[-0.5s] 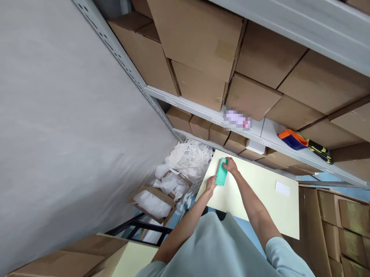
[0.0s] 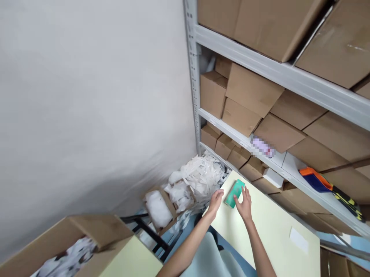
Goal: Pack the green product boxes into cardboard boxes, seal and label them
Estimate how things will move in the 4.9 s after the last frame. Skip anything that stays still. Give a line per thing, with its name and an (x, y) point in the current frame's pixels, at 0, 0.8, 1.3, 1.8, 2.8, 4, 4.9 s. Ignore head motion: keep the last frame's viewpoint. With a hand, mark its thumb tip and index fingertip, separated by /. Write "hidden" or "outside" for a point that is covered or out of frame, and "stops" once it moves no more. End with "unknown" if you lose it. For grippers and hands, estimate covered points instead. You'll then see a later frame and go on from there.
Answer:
cardboard box with white label: hidden hidden hidden hidden hidden outside (301, 248)
left hand: (225, 192)/(224, 192) outside unknown
right hand: (234, 195)/(240, 187) outside outside outside outside outside/(367, 265) (309, 244)/(297, 231)

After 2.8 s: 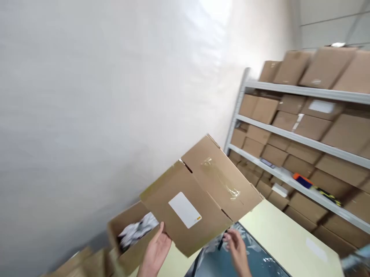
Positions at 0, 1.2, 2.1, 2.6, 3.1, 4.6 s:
cardboard box with white label: (199, 196) (308, 183) (290, 189) (304, 202) (308, 200) (304, 195)
left hand: (164, 218)/(167, 212) (285, 171)/(280, 170) (279, 190)/(277, 193) (296, 218)/(285, 209) (287, 194)/(279, 187) (294, 205)/(289, 191)
right hand: (229, 236)/(226, 233) (336, 208)/(335, 208) (303, 203)/(298, 204) unknown

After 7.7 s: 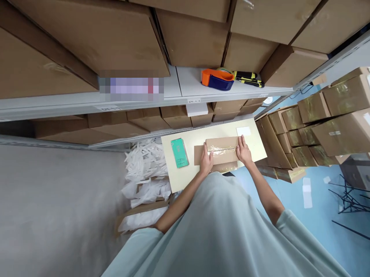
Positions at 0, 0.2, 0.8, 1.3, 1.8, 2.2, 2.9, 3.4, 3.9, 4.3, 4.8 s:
cardboard box with white label: (221, 153) (219, 153) (219, 151) (222, 150) (221, 145) stops
orange and blue tape dispenser: (217, 79) (217, 79) (217, 79) (217, 79) (214, 77) (231, 99) (242, 135) (253, 138) (258, 145) (251, 125) (238, 125)
left hand: (213, 150)/(205, 141) (210, 149)/(201, 143) (208, 148)/(200, 145) (214, 142)/(219, 138) (224, 90)/(224, 85) (232, 120)/(227, 115) (247, 133)/(236, 124) (258, 134)/(251, 136) (229, 137)/(221, 141) (210, 130)/(205, 136) (202, 135)/(200, 140)
right hand: (238, 146)/(239, 136) (233, 142)/(234, 134) (232, 143)/(232, 134) (232, 135)/(227, 128) (220, 85)/(219, 79) (234, 111)/(227, 107) (245, 149)/(237, 141) (251, 148)/(249, 145) (263, 153)/(264, 152) (257, 130)/(258, 131) (242, 128)/(247, 129)

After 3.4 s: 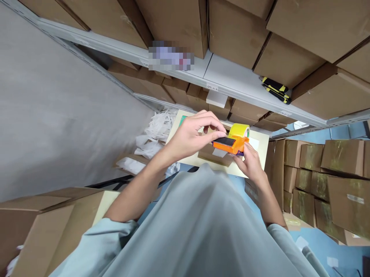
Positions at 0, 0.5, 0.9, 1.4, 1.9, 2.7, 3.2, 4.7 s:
cardboard box with white label: (216, 153) (216, 153) (216, 153) (216, 153) (216, 153) (216, 153) (216, 153) (223, 149)
orange and blue tape dispenser: (232, 142) (243, 157) (248, 134) (237, 129) (231, 133) (226, 146) (227, 148) (251, 159)
left hand: (228, 133)/(224, 134) (205, 125)/(199, 127) (206, 119)/(201, 123) (201, 122)/(197, 126) (198, 128)/(197, 130) (196, 137)/(194, 139) (196, 140)/(194, 135) (216, 161)/(210, 136)
right hand: (230, 154)/(231, 150) (243, 167)/(247, 168) (250, 141)/(254, 145) (238, 133)/(245, 138) (231, 135)/(240, 143) (226, 150)/(235, 155) (224, 153)/(235, 155) (247, 164)/(250, 165)

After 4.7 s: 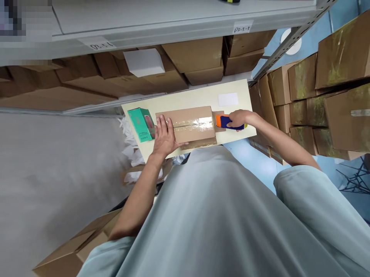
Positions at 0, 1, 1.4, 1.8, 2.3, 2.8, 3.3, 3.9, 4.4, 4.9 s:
cardboard box with white label: (188, 128) (180, 134) (180, 134) (180, 124) (184, 128) (165, 140) (172, 124) (168, 122) (177, 116) (177, 117)
orange and blue tape dispenser: (230, 122) outside outside outside stops
left hand: (192, 142)/(169, 117) (177, 73)/outside (172, 80)/(138, 34) (165, 121)/(164, 122) (171, 126)/(171, 130) (138, 141)/(147, 135) (152, 136)/(164, 139) (132, 122)/(149, 122) (164, 140)/(162, 134) (146, 134)/(141, 129)
right hand: (226, 129)/(231, 128) outside outside (200, 119)/(215, 108) (207, 119)/(213, 116) (209, 134)/(211, 129) (202, 134)/(204, 130) (200, 112)/(206, 108) (204, 130)/(211, 125) (217, 123)/(222, 123)

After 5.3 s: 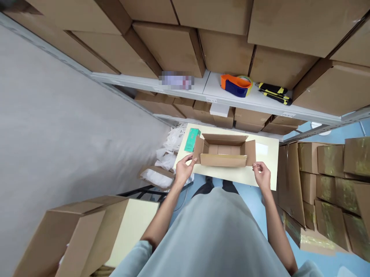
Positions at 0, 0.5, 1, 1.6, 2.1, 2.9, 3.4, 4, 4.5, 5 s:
cardboard box with white label: (224, 150) (189, 189) outside outside outside outside outside outside outside outside
crumpled white paper ball: hidden hidden hidden hidden (40, 254) outside outside stops
crumpled white paper ball: hidden hidden hidden hidden hidden hidden (71, 240) outside outside outside
left hand: (196, 158)/(195, 155) (158, 211)/(161, 200) outside outside outside outside outside outside outside outside
right hand: (253, 163)/(254, 166) (223, 200)/(228, 197) (112, 258)/(133, 240) (60, 261)/(91, 236) (59, 236)/(64, 230) outside (80, 238)/(79, 236) (18, 270)/(30, 260) (56, 269)/(65, 261) (77, 247)/(80, 239)

